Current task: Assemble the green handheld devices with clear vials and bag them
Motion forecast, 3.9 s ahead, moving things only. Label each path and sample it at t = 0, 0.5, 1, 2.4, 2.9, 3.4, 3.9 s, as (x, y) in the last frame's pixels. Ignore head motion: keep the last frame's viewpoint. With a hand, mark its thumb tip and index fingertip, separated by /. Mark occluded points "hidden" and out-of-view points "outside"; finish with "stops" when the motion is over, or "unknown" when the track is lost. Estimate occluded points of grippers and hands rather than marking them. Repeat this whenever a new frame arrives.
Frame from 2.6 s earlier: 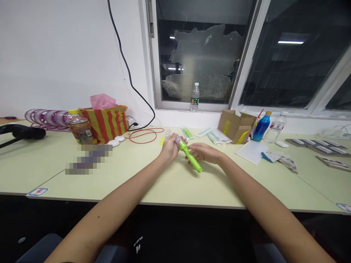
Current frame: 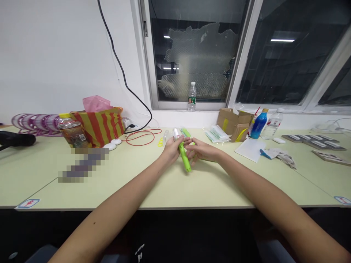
green handheld device: (185, 158) (189, 157) (191, 149) (195, 160) (191, 146) (199, 144) (198, 145)
clear vial: (177, 135) (180, 140) hidden (187, 140) (175, 134) (185, 131) (172, 129)
left hand: (186, 135)/(183, 136) (187, 127)/(185, 130) (186, 124)/(181, 130) (191, 122)/(188, 132) (182, 124)/(177, 130) (195, 130)/(190, 131) (179, 121)/(175, 125)
right hand: (187, 147)/(185, 146) (179, 158)/(179, 160) (186, 151)/(187, 150) (193, 147)/(188, 157) (189, 148)/(191, 148) (194, 144)/(198, 146) (193, 145)/(198, 147)

